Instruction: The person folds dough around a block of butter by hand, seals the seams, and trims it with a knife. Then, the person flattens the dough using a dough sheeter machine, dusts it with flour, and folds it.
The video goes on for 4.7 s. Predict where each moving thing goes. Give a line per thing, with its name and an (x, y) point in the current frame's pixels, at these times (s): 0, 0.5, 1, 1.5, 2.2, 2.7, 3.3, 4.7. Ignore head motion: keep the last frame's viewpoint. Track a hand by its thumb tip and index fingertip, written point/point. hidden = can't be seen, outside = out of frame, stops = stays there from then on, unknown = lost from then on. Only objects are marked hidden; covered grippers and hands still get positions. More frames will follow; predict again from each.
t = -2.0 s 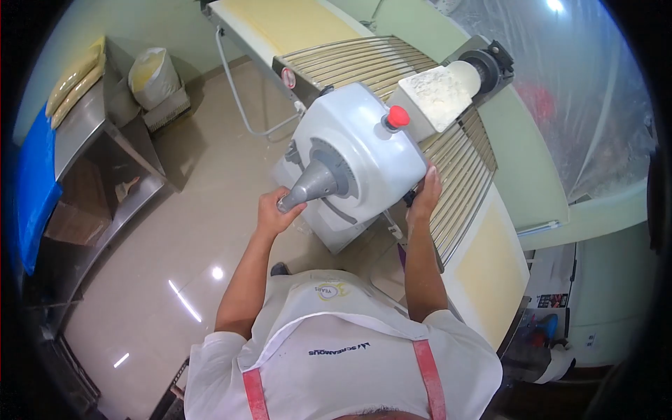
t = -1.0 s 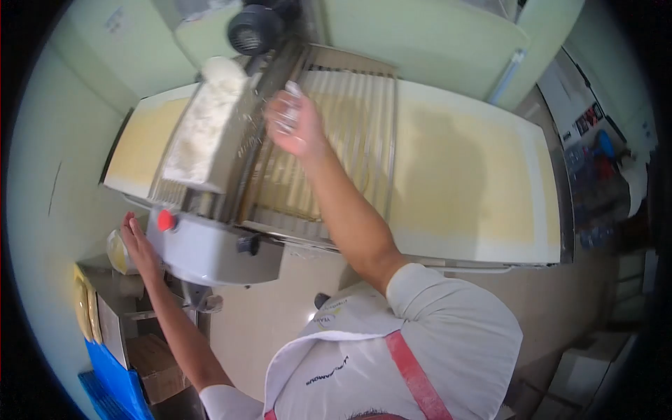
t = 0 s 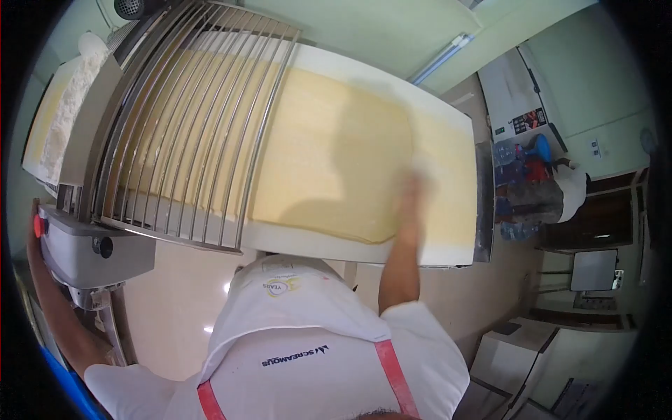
grey dough sheeter adjustment lever: (89, 299) (89, 299) (89, 299) (89, 299) (89, 299) (89, 286) (90, 280) (85, 295)
left hand: (39, 202)/(44, 203) (36, 200)/(42, 203) (35, 204)/(42, 208) (37, 212)/(43, 216) (44, 189)/(50, 186) (95, 302)/(99, 296) (97, 294)/(95, 293) (34, 183)/(37, 177)
right hand: (416, 195)/(417, 193) (438, 215)/(444, 210) (354, 139)/(366, 133) (368, 111)/(384, 110) (372, 212)/(389, 200) (333, 224)/(356, 211) (276, 231)/(287, 209) (57, 266)/(63, 243)

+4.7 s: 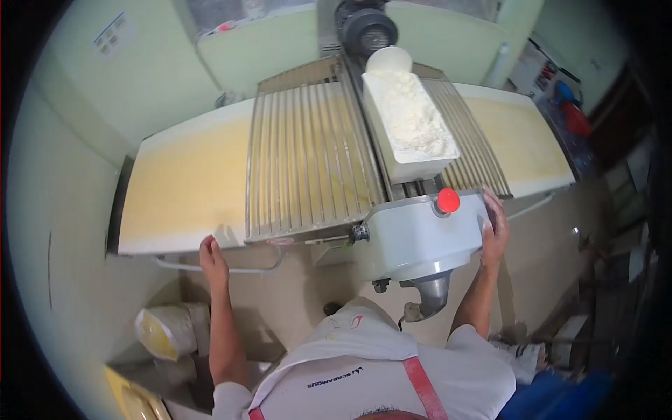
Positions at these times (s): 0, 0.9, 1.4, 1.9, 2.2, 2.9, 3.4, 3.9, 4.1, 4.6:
large yellow dough sheet: (331, 152) (248, 155) (236, 174) (243, 173) (251, 168) (237, 177) (197, 185) (191, 208) (188, 207) (173, 202)
left hand: (215, 242)/(213, 236) (206, 171)/(212, 170) (173, 148)/(175, 148) (268, 109)/(271, 96) (278, 133)/(277, 111) (200, 156)/(199, 142) (143, 187)/(140, 177) (159, 147)/(162, 141) (166, 141)/(168, 142) (143, 151)/(147, 154)
right hand: (486, 221)/(486, 197) (199, 196)/(205, 180) (171, 198)/(173, 196) (269, 165)/(281, 160) (284, 172)/(302, 158) (424, 221)/(452, 210) (439, 218)/(468, 205) (173, 222)/(179, 207) (161, 220)/(174, 216) (124, 224)/(128, 221)

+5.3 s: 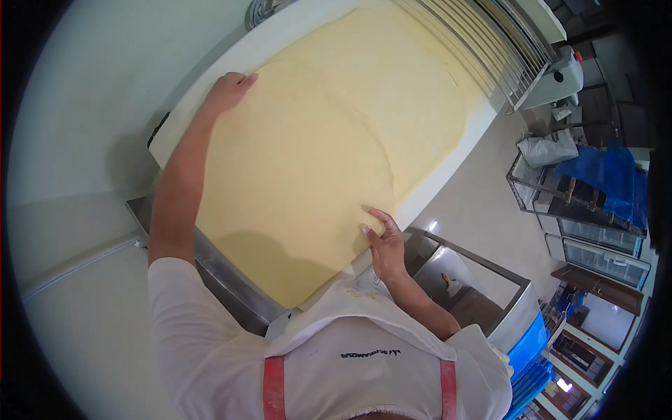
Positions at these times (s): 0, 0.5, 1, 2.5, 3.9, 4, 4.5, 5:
large yellow dough sheet: (320, 152) (324, 173) (327, 159) (359, 115) (312, 147) (313, 144) stops
left hand: (250, 79)/(241, 91) (248, 71)/(237, 77) (242, 73)/(232, 77) (366, 9)/(346, 13) (310, 46)/(301, 46) (307, 52)/(299, 50) (306, 56)/(294, 54) (303, 56)/(285, 47)
right hand: (363, 229)/(367, 212) (378, 213)/(380, 199) (376, 208)/(378, 194) (462, 93)/(461, 83) (412, 146)/(400, 134) (416, 146)/(403, 136) (421, 146)/(409, 141) (418, 151)/(406, 146)

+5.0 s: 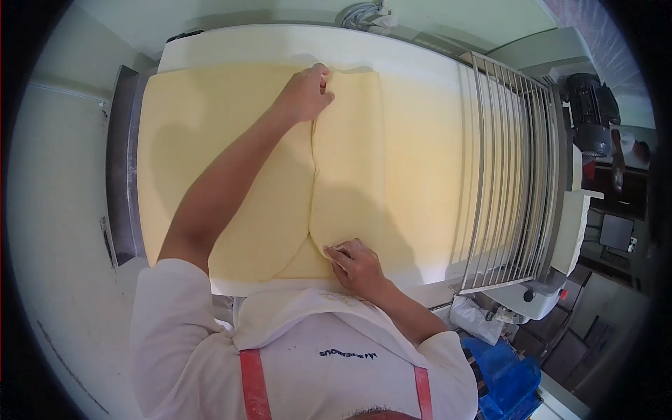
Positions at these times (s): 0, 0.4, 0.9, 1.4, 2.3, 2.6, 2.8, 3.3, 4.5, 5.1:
left hand: (329, 94)/(325, 72) (371, 179)/(361, 134) (372, 179)/(363, 135) unknown
right hand: (334, 261)/(327, 249) (384, 139)/(384, 134) (352, 75)/(369, 75) (356, 75)/(374, 76) (358, 82)/(379, 61) (363, 108)/(383, 81) (372, 145)/(391, 117) (360, 249)/(383, 218) (387, 299)/(389, 292) (444, 248)/(446, 243)

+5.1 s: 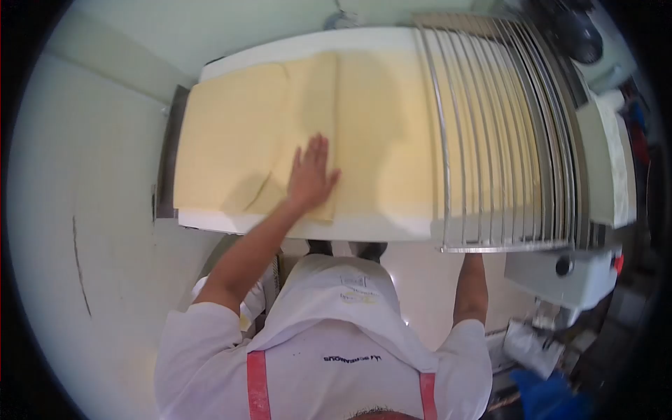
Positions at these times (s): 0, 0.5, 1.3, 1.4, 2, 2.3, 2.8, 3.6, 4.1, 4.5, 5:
green-handled knife: hidden hidden (286, 135) (298, 140) (325, 134) (281, 156) (305, 135) (303, 132) (303, 126) (299, 133) (292, 142)
left hand: (338, 175)/(322, 142) (286, 160)/(265, 135) (260, 132)/(270, 135) (259, 133)/(267, 131) (266, 128)/(277, 122) (247, 123)/(251, 107) (261, 121)/(262, 102) (267, 124)/(267, 115) (276, 130)/(270, 121) (272, 125)/(268, 127) (269, 128)/(265, 130)
right hand: (467, 234)/(470, 229) (459, 257)/(461, 257) (266, 148)/(276, 136) (277, 145)/(285, 139) (293, 141)/(303, 142) (272, 148)/(278, 151) (280, 141)/(283, 140) (276, 142)/(279, 131) (299, 121)/(301, 115) (297, 125)/(291, 120) (292, 140)/(287, 136)

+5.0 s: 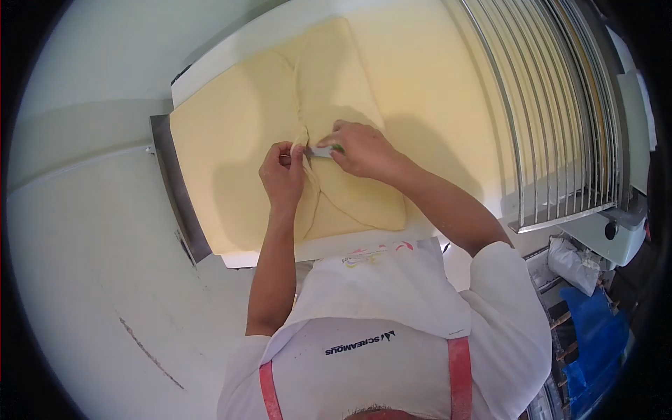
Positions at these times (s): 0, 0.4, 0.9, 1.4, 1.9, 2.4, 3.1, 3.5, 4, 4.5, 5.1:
green-handled knife: (334, 151) (343, 170) (368, 191) (365, 168) (365, 168) (365, 168) (365, 168) (365, 168) (365, 168) (375, 179) hidden
small strip of trimmed dough: (298, 155) (294, 170) (295, 185) (301, 192) (372, 169) (298, 93) (277, 46) (282, 39) (280, 49) (280, 49) hidden
left hand: (300, 145)/(294, 148) (302, 170)/(284, 158) (295, 186)/(279, 173) (306, 204)/(301, 180) (307, 215)/(305, 196) (309, 207)/(303, 182) (292, 84)/(278, 63) (298, 65)/(285, 46) (289, 85)/(278, 64) (289, 82)/(288, 60) (296, 92)/(298, 72)
right hand: (340, 156)/(329, 149) (349, 172)/(337, 167) (372, 189)/(359, 184) (318, 209)/(309, 180) (377, 172)/(370, 159) (320, 82)/(317, 78) (290, 40)/(285, 40) (300, 31)/(296, 32) (321, 26)/(311, 12) (402, 175)/(408, 172) (517, 217)/(514, 213)

